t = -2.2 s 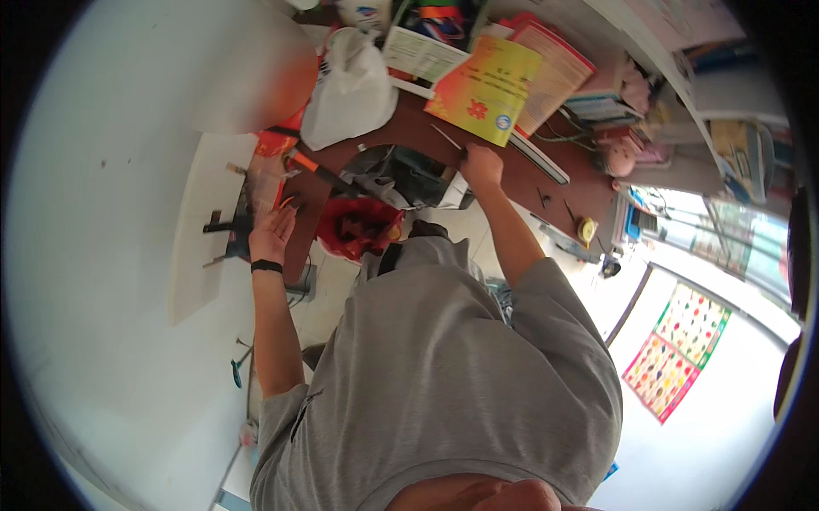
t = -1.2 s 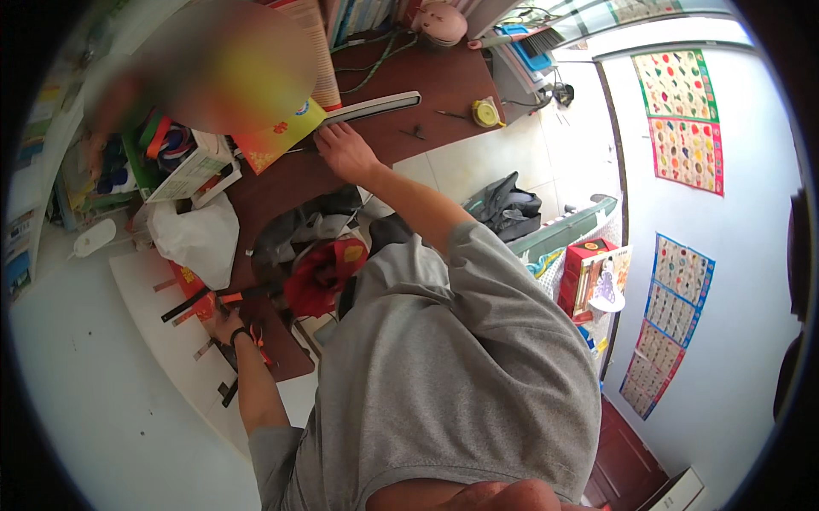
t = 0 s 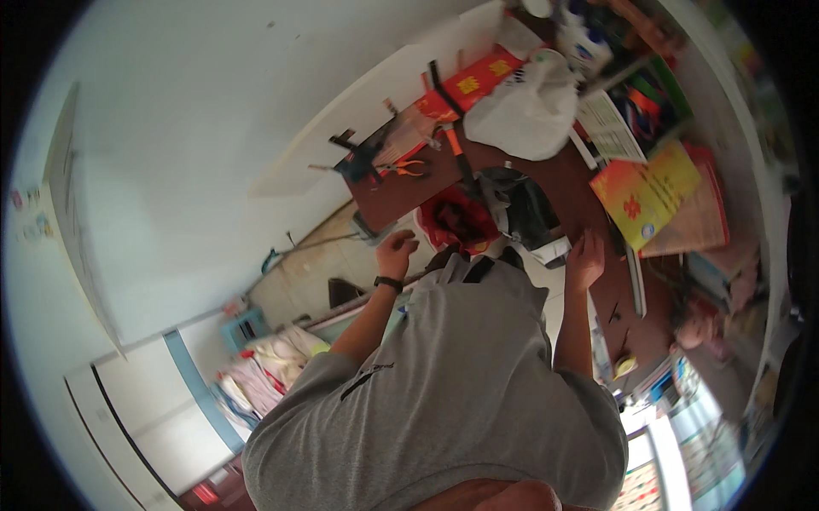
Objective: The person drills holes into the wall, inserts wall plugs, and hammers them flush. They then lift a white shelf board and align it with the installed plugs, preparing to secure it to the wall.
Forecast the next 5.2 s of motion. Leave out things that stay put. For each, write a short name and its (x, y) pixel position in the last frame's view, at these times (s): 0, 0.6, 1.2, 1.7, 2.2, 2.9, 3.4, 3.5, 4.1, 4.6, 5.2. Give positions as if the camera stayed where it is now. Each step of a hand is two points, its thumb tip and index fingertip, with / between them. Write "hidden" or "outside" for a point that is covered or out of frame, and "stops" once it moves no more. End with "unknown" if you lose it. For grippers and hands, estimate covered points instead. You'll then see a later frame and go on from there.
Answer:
small metal screws: hidden hidden hidden (442, 390) (486, 442) (495, 434) hidden hidden hidden (594, 471) (609, 474)
left hand: (412, 242)/(411, 232) (413, 283)/(414, 274) (415, 311)/(419, 302) (441, 391)/(444, 383) (477, 448)/(477, 443) (489, 442)/(489, 438) (494, 445)/(496, 440) (502, 447)/(502, 443) (559, 454)/(556, 450) (600, 471)/(596, 469) (613, 475)/(610, 473)
right hand: (585, 238)/(589, 228) (528, 225)/(528, 220) (419, 306)/(415, 303) (444, 390)/(440, 387) (463, 433)/(461, 430) (447, 388)/(448, 385) (496, 258)/(496, 258) (496, 259)/(497, 258) (448, 322)/(450, 320) (474, 372)/(473, 367) (492, 426)/(493, 422)

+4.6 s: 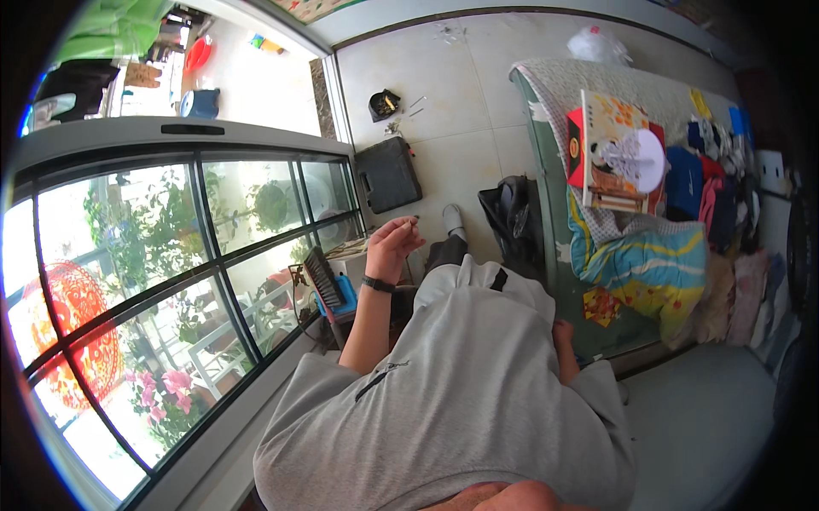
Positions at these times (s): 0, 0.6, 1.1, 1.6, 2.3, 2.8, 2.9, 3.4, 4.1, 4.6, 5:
small metal screws: (416, 218) (381, 150) (388, 63) hidden hidden (462, 35) (459, 37) (461, 35) (445, 23) (428, 12) (383, 39)
long metal screw: hidden hidden hidden hidden hidden hidden hidden hidden hidden (439, 1) (383, 28)
left hand: (405, 225)/(413, 220) (373, 153)/(380, 149) (381, 63)/(388, 63) (460, 22)/(462, 27) (478, 40)/(480, 43) (460, 34)/(464, 36) (457, 36)/(461, 37) (456, 33)/(461, 35) (454, 33)/(459, 34) (413, 19)/(430, 11) (373, 61)/(375, 41)
right hand: (550, 323)/(549, 323) (562, 230)/(559, 228) (546, 70)/(543, 71) (510, 50)/(507, 52) (501, 58)/(501, 59) (487, 45)/(488, 47) (479, 38)/(478, 40) (469, 34)/(466, 32) (480, 49)/(481, 49) (442, 1)/(437, 0) (390, 30)/(376, 30)

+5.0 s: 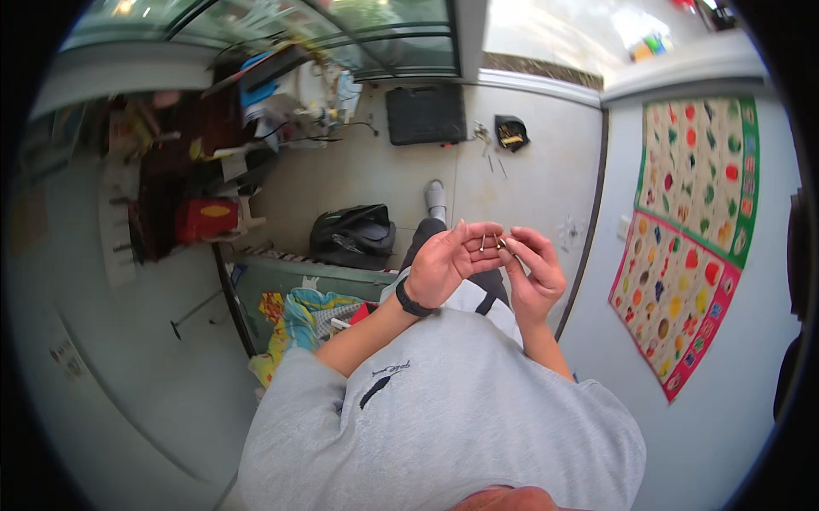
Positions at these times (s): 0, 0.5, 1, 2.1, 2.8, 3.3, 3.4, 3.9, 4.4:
small metal screws: (489, 243) (238, 207) hidden (134, 265) hidden hidden hidden hidden hidden
long metal screw: (508, 248) (249, 199) (172, 215) (133, 257) (131, 223) (137, 205) (136, 205) (133, 226) (135, 224)
left hand: (458, 219)/(498, 227) (238, 217)/(242, 193) (175, 229)/(172, 216) (132, 270)/(132, 256) (153, 244)/(155, 239) (172, 234)/(172, 232) (170, 235)/(170, 233) (161, 232)/(161, 234) (162, 232)/(160, 235)
right hand: (503, 252)/(508, 240) (255, 201)/(241, 191) (179, 215)/(170, 214) (134, 256)/(132, 255) (131, 220)/(131, 219) (137, 204)/(138, 204) (136, 204)/(136, 203) (133, 226)/(134, 225) (134, 223)/(136, 221)

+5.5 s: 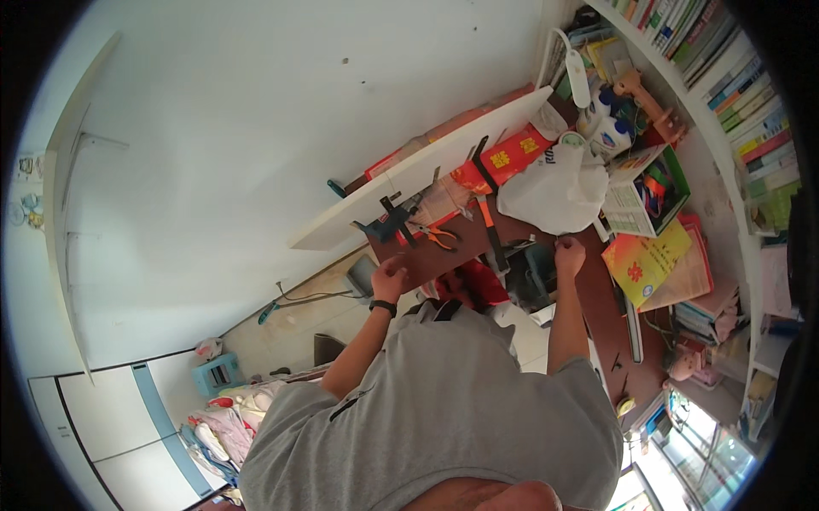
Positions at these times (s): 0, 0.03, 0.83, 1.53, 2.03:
left hand: (403, 269)/(400, 258) (403, 268)/(400, 257) (424, 267)/(424, 257) stops

